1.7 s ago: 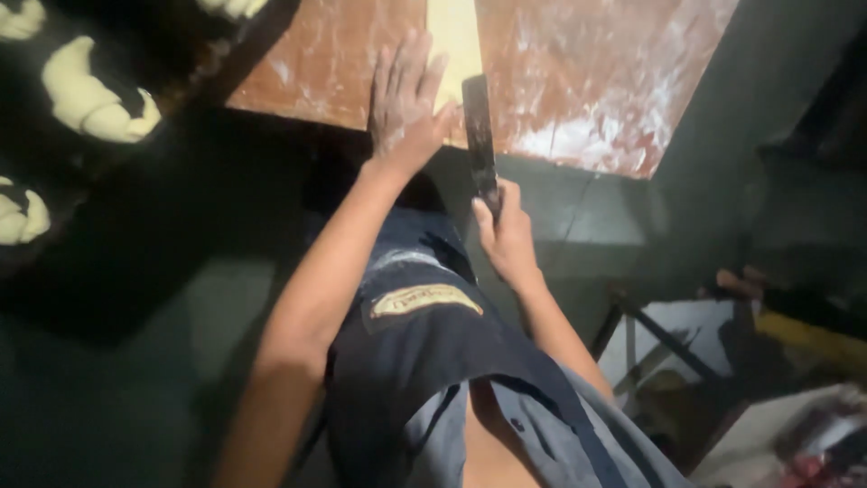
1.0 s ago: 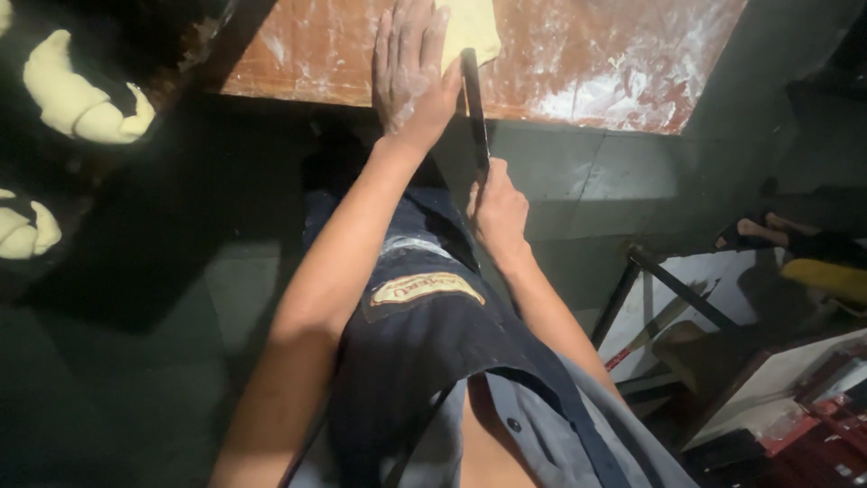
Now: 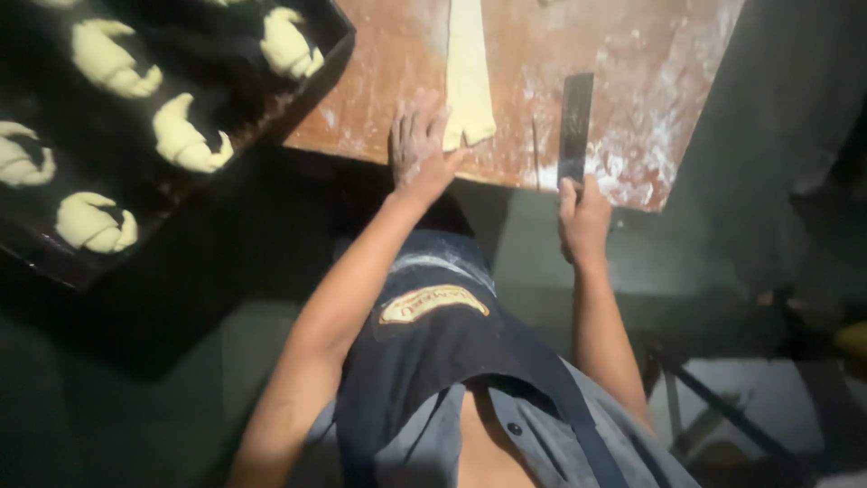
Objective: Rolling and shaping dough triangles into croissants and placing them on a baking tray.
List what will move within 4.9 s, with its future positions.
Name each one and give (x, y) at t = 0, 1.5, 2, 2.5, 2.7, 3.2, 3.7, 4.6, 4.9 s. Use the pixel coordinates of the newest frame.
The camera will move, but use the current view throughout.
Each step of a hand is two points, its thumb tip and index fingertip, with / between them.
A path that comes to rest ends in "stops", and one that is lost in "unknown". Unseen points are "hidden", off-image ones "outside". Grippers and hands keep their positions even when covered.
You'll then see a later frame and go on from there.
knife with dark handle: (574, 142) outside (556, 58) (608, 124) (612, 136) stops
small dough scrap: hidden outside outside (581, 114) (595, 123) (505, 171) (466, 175) (458, 135) hidden
left hand: (466, 149)/(448, 108) outside outside (573, 130)/(571, 106) (586, 145)/(583, 118) (504, 182)/(496, 138) (461, 184)/(458, 168) (444, 150)/(450, 131) (448, 157)/(449, 130)
right hand: (567, 184)/(572, 184) outside (563, 79)/(566, 67) (628, 139)/(648, 127) (616, 142)/(626, 114) (517, 175)/(508, 170) (483, 180)/(480, 168) (476, 143)/(472, 127) (474, 149)/(473, 129)

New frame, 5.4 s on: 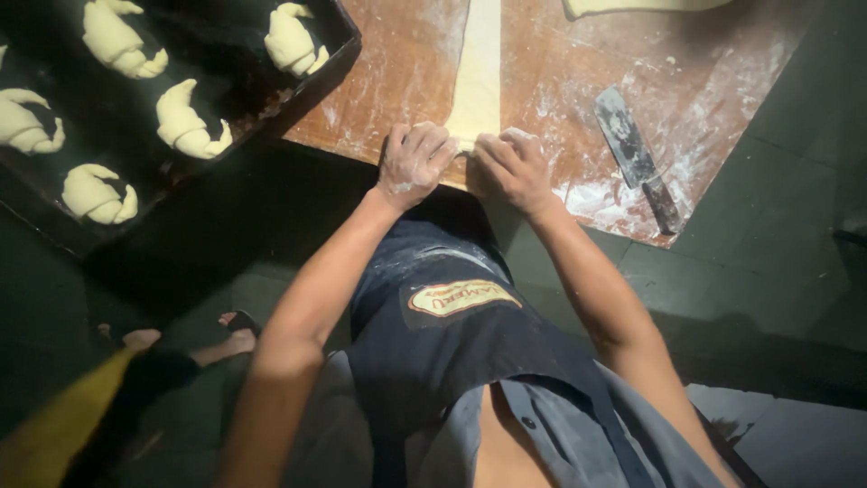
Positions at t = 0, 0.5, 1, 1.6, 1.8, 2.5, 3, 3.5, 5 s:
left hand: (451, 154)/(454, 139) (459, 163)/(464, 138) (454, 143)/(460, 129) (461, 158)/(454, 135) (451, 144)/(448, 131) (446, 140)/(446, 126) (441, 144)/(446, 129) (451, 161)/(456, 135) (478, 153)/(484, 145)
right hand: (488, 161)/(477, 142) (487, 165)/(474, 140) (487, 157)/(483, 140) (483, 156)/(487, 129) (490, 147)/(493, 130) (484, 153)/(494, 127) (506, 148)/(513, 147) (509, 162)/(524, 135) (494, 153)/(505, 152)

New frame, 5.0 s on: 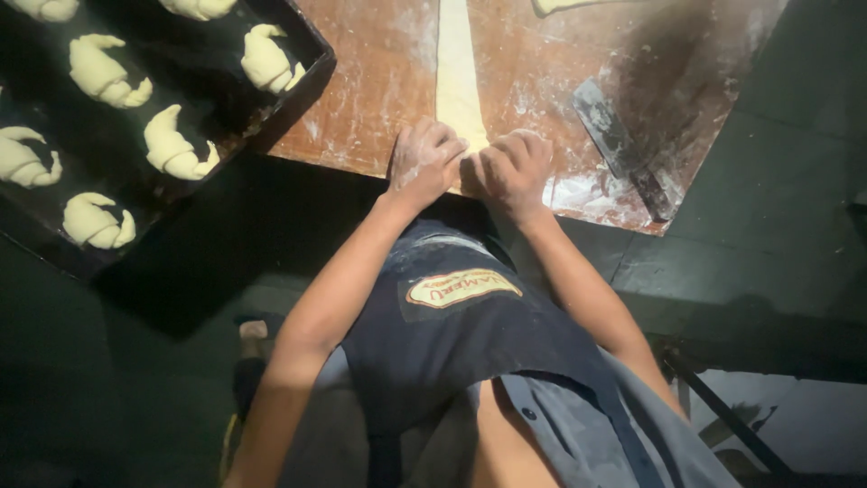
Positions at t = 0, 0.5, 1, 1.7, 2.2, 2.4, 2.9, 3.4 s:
long narrow dough triangle: (457, 75) (458, 69) (457, 65) (464, 85) (465, 94) (461, 85) (462, 80) (461, 70)
left hand: (460, 157)/(465, 148) (480, 154)/(479, 136) (480, 154)/(474, 144) (450, 174)/(447, 161) (448, 209)/(460, 182) (454, 200)/(456, 159) (453, 195)/(432, 142) (453, 131)/(414, 77)
right hand: (474, 157)/(484, 154) (490, 138)/(501, 137) (491, 160)/(490, 140) (492, 162)/(496, 153) (466, 203)/(469, 170) (453, 176)/(484, 129) (487, 170)/(520, 118) (472, 117)/(514, 58)

